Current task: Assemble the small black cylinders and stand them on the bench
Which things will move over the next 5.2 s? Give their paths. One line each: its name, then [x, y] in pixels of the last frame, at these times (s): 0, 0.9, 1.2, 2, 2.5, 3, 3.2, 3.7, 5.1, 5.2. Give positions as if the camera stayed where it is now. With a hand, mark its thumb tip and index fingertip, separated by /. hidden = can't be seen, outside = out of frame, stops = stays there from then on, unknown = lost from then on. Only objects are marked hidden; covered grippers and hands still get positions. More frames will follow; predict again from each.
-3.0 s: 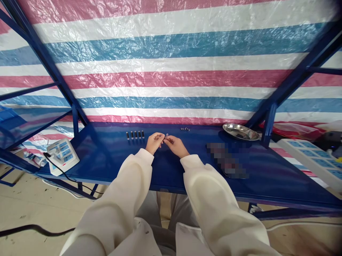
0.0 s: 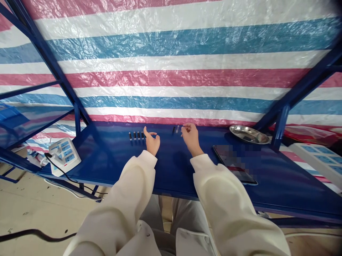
small black cylinder: [146, 134] [154, 136] [162, 135] [169, 135] [168, 136] stops
left hand: [157, 137]/[145, 125] [158, 135]/[156, 134] [163, 131]/[162, 134] [171, 137]/[169, 135] [168, 137]/[169, 137] [168, 136]/[168, 136] [168, 137]/[168, 135] [167, 137]/[168, 138] [164, 132]/[165, 143] [164, 132]/[164, 143]
right hand: [182, 128]/[182, 126] [172, 137]/[171, 137] [174, 133]/[169, 136] [177, 132]/[176, 134] [176, 133]/[174, 135] [177, 132]/[176, 134] [177, 132]/[176, 134] [176, 133]/[174, 135] stops

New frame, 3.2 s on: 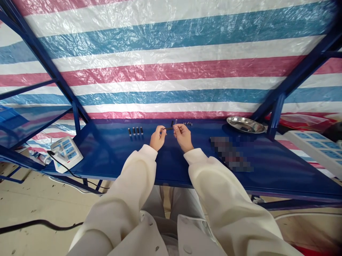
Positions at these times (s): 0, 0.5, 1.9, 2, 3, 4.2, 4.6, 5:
small black cylinder: [166, 129] [166, 129] [164, 131] [164, 131] [161, 131] [173, 124] stops
left hand: [166, 131]/[166, 129] [165, 131]/[166, 132] [162, 126]/[163, 137] [162, 126]/[163, 137] [161, 125]/[161, 129] [165, 131]/[165, 136] stops
right hand: [175, 126]/[174, 127] [173, 127]/[172, 128] [172, 128]/[172, 128] [172, 128]/[171, 128] [170, 134]/[171, 135] [173, 127]/[173, 128] stops

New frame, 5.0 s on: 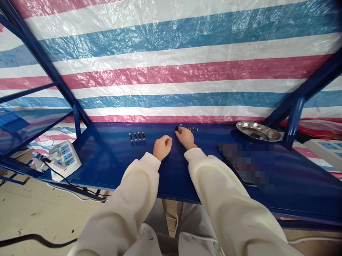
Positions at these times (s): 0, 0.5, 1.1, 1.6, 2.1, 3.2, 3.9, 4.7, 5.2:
small black cylinder: [144, 135] [144, 135] [144, 135] [144, 135] [143, 135] [155, 137] [171, 136] stops
left hand: [171, 139]/[171, 143] [171, 139]/[171, 144] [171, 139]/[171, 144] [171, 139]/[171, 143] [153, 134]/[141, 126] [156, 131]/[157, 132] [173, 140]/[172, 133] [170, 137]/[169, 138] [167, 134]/[166, 143]
right hand: [177, 132]/[177, 132] [177, 131]/[177, 132] [180, 132]/[180, 133] [180, 133]/[180, 133] [180, 135]/[179, 136] [175, 138]/[174, 139] stops

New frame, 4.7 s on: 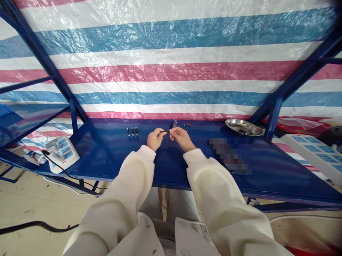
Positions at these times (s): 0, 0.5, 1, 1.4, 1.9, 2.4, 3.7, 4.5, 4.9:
small black cylinder: [165, 132] [165, 133] [163, 133] [160, 132] [159, 133] [164, 136] [171, 127] stops
small clear tube: hidden hidden [169, 133] [165, 132] [165, 134] [168, 136] hidden [174, 129] [174, 129]
left hand: [165, 132]/[165, 133] [163, 129]/[162, 138] [161, 127]/[161, 138] [159, 126]/[158, 132] [159, 126]/[157, 130] [165, 129]/[165, 134] [162, 132]/[164, 134] stops
right hand: [170, 130]/[171, 132] [169, 130]/[170, 132] [168, 131]/[169, 133] [166, 133]/[168, 134] [168, 138]/[167, 138] [162, 138]/[165, 142] [172, 131]/[172, 133] [174, 131]/[175, 132] [173, 131]/[175, 132]

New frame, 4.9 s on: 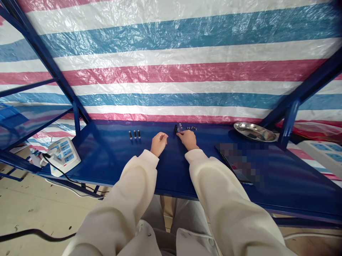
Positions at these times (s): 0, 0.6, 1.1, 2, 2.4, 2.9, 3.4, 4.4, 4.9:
small black cylinder: [139, 134] [139, 134] [140, 134] [167, 139] [170, 135] [171, 139] [169, 138] [170, 139] [172, 139]
left hand: [166, 136]/[168, 138] [149, 130]/[136, 125] [149, 132]/[138, 127] [170, 134]/[166, 141] [172, 136]/[170, 133] [169, 135]/[165, 141] [165, 132]/[163, 140] [170, 135]/[165, 135] [167, 136]/[166, 136]
right hand: [177, 134]/[179, 135] [180, 135]/[181, 137] [175, 139]/[176, 144] [178, 131]/[176, 143] [179, 133]/[178, 141] [178, 133]/[177, 143] [176, 134]/[176, 140] [169, 140]/[168, 140] [170, 141]/[170, 141]

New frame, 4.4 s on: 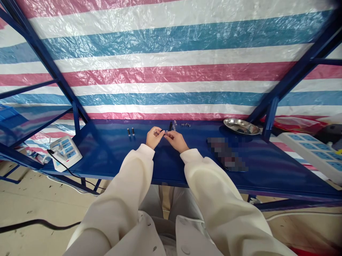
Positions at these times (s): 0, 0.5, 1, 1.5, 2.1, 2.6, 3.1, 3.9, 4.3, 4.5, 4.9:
small black cylinder: [165, 133] [167, 133] [170, 129] stops
small black cylinder: [133, 132] [133, 132] [133, 132] [133, 132] [133, 132] [132, 131] [135, 131] [162, 131] [160, 131] [160, 132] [157, 133]
small clear tube: [168, 132] [171, 132] [174, 132] stops
left hand: [165, 131]/[161, 131] [163, 132]/[162, 132] [161, 133]/[161, 132] [162, 133]/[162, 133] [159, 132]/[158, 126] [143, 129]/[131, 124] [143, 129]/[134, 126] [161, 127]/[162, 130] [160, 126]/[161, 130] [161, 127]/[162, 130] [159, 126]/[158, 129]
right hand: [165, 136]/[164, 136] [166, 138]/[166, 137] [171, 134]/[171, 135] [173, 135]/[173, 134] [174, 134]/[175, 135] [175, 134]/[176, 136] [173, 135]/[175, 140] [167, 133]/[166, 137] [166, 135]/[166, 133] [164, 135]/[164, 134] [165, 139]/[165, 140]

